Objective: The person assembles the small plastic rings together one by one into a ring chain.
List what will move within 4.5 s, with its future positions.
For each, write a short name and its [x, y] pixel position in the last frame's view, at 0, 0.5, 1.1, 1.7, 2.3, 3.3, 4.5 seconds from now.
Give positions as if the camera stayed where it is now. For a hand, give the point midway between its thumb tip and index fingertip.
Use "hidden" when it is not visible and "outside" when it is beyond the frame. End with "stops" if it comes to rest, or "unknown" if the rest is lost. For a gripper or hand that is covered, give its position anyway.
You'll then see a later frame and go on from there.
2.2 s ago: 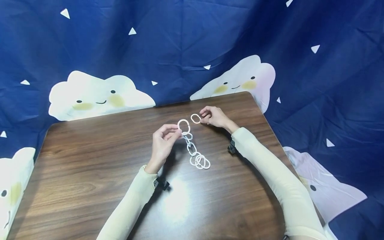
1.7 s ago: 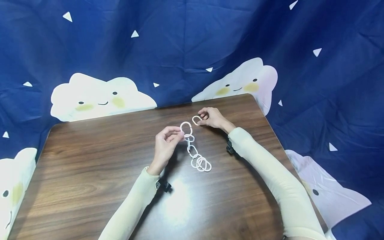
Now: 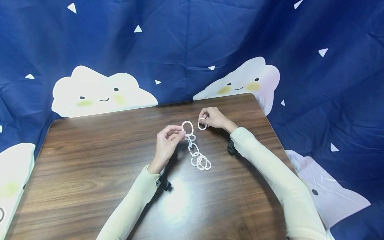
white plastic ring: [202, 123] [208, 117] [207, 116] [203, 119] [200, 122] [198, 125] [195, 122]
right hand: [204, 121] [212, 115] [214, 112] [212, 116] [208, 119] [204, 121] [204, 118]

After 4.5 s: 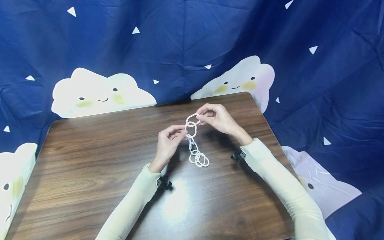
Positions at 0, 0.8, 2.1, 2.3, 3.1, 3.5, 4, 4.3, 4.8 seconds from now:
white plastic ring: [193, 120] [198, 117] [215, 102] [216, 101] [216, 103] [217, 104] [219, 103] [222, 101] [226, 102]
white plastic ring chain: [193, 146] [195, 144] [208, 132] [209, 132] stops
left hand: [191, 129] [191, 129] [199, 150] [202, 151] [209, 154] [211, 154] [210, 158] [208, 158] [206, 156]
right hand: [201, 116] [206, 113] [224, 98] [225, 97] [225, 99] [225, 99] [228, 99] [231, 98] [234, 98]

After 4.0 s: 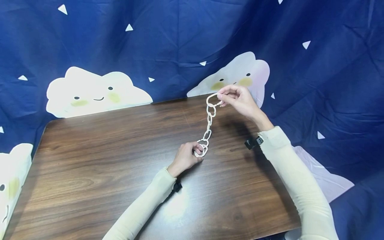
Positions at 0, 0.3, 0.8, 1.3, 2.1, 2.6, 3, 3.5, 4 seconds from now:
white plastic ring: [214, 100] [217, 98] [221, 99] [228, 95] [235, 95] [237, 98] [237, 103] [236, 112] [234, 117]
white plastic ring chain: [208, 131] [207, 130] [208, 130] [209, 128] [206, 127] [201, 125] [198, 124] [196, 126] [194, 127]
left hand: [207, 155] [205, 155] [202, 154] [194, 151] [180, 141] [171, 137] [166, 136] [163, 135] [161, 134]
right hand: [223, 96] [226, 95] [229, 95] [236, 91] [243, 91] [244, 94] [245, 100] [243, 109] [241, 114]

